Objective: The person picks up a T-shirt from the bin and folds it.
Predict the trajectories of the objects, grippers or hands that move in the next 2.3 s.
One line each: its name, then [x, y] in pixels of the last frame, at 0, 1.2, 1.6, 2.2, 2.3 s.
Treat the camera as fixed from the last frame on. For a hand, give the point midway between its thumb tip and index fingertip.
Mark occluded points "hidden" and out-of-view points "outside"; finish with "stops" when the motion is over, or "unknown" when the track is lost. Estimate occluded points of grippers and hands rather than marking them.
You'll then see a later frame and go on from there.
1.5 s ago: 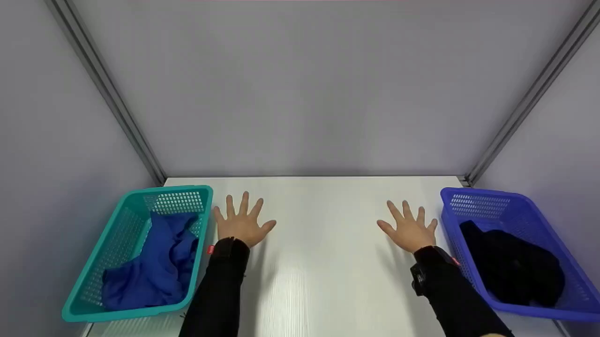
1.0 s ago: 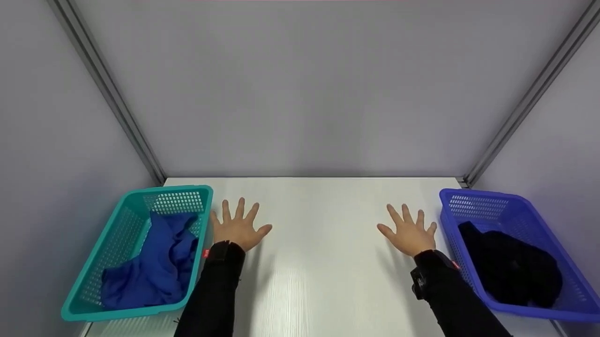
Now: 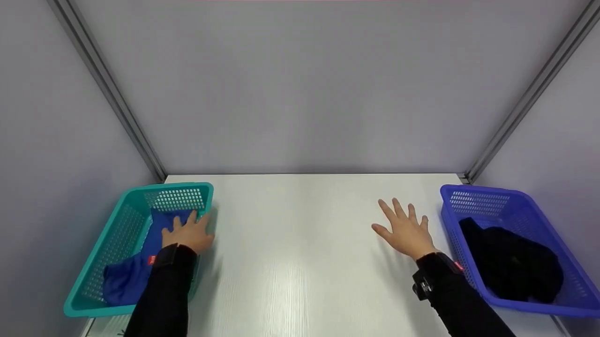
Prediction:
blue T-shirt: [147, 255] [163, 248] [175, 254] [184, 226] [194, 207]
left hand: [209, 225] [174, 268] [165, 251] [182, 156] [191, 137]

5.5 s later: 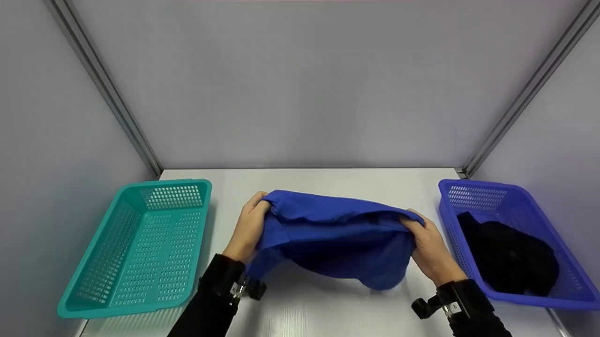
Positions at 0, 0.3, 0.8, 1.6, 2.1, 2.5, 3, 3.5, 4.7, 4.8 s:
blue T-shirt: [336, 236] [334, 254] [332, 262] [330, 250] [330, 244] [333, 235] [325, 218] [324, 218] [323, 224] [322, 224]
left hand: [271, 203] [280, 199] [274, 213] [274, 188] [275, 175] [283, 160] [278, 188] [295, 265] [296, 276] [294, 275]
right hand: [395, 218] [394, 221] [396, 239] [412, 231] [415, 228] [419, 218] [377, 237] [345, 268] [324, 289] [327, 289]

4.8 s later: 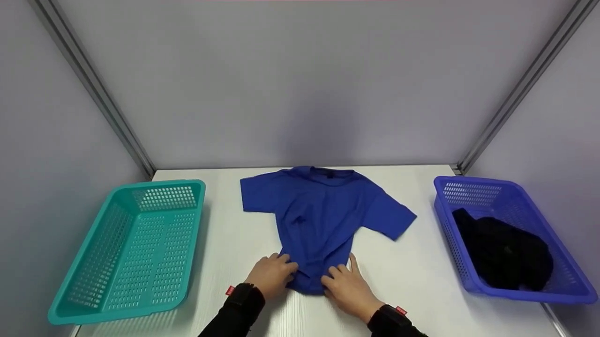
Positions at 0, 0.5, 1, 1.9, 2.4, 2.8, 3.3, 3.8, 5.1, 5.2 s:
blue T-shirt: [319, 223] [319, 223] [320, 226] [319, 229] [319, 231] [318, 232] [319, 241] [317, 247] stops
left hand: [291, 275] [286, 268] [297, 280] [247, 262] [273, 261] [258, 266] [231, 251] [278, 276] [297, 271] [297, 275]
right hand: [325, 288] [326, 282] [319, 284] [360, 280] [332, 296] [344, 279] [369, 304] [347, 289] [320, 299] [337, 282]

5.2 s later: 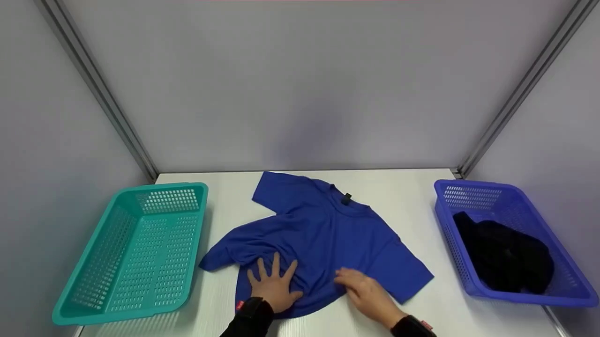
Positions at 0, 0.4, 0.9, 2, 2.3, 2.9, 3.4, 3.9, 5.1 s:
blue T-shirt: [317, 247] [321, 249] [332, 244] [316, 231] [316, 231] [315, 231] [320, 222] [330, 239] [328, 242]
left hand: [298, 277] [308, 301] [303, 270] [257, 274] [249, 275] [240, 254] [233, 234] [237, 244] [233, 247]
right hand: [338, 284] [367, 265] [386, 263] [394, 263] [386, 282] [412, 262] [432, 243] [441, 247] [408, 208]

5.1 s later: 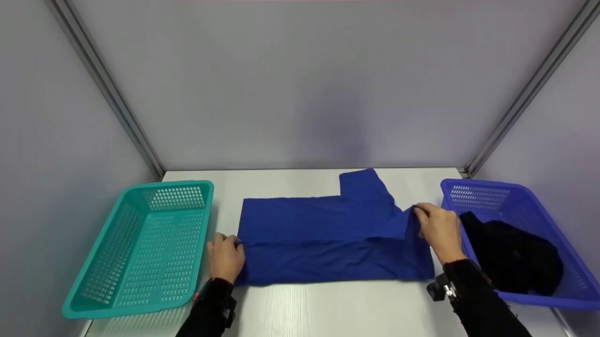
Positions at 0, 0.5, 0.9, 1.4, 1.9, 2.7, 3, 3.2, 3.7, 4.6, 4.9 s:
blue T-shirt: [333, 241] [333, 240] [330, 241] [328, 248] [330, 258] [331, 271] [330, 275] [331, 276] stops
left hand: [238, 244] [233, 239] [260, 262] [257, 269] [255, 271] [256, 270] [254, 276] stops
right hand: [414, 207] [407, 209] [388, 254] [389, 263] [378, 256] [379, 253] [380, 262] [379, 262] [380, 243] [386, 243] [388, 230]

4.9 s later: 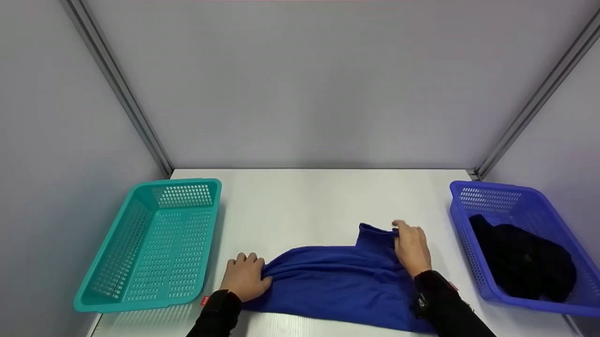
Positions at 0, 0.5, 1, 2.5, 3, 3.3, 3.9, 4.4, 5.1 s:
blue T-shirt: [337, 281] [338, 272] [335, 261] [335, 277] [335, 277] [335, 277] [334, 277] [330, 265] [322, 269]
left hand: [262, 274] [251, 243] [242, 221] [243, 266] [262, 268] [262, 268] [263, 268] [270, 278] [315, 285]
right hand: [396, 231] [404, 213] [413, 199] [426, 299] [378, 312] [383, 309] [380, 291] [364, 267] [335, 266]

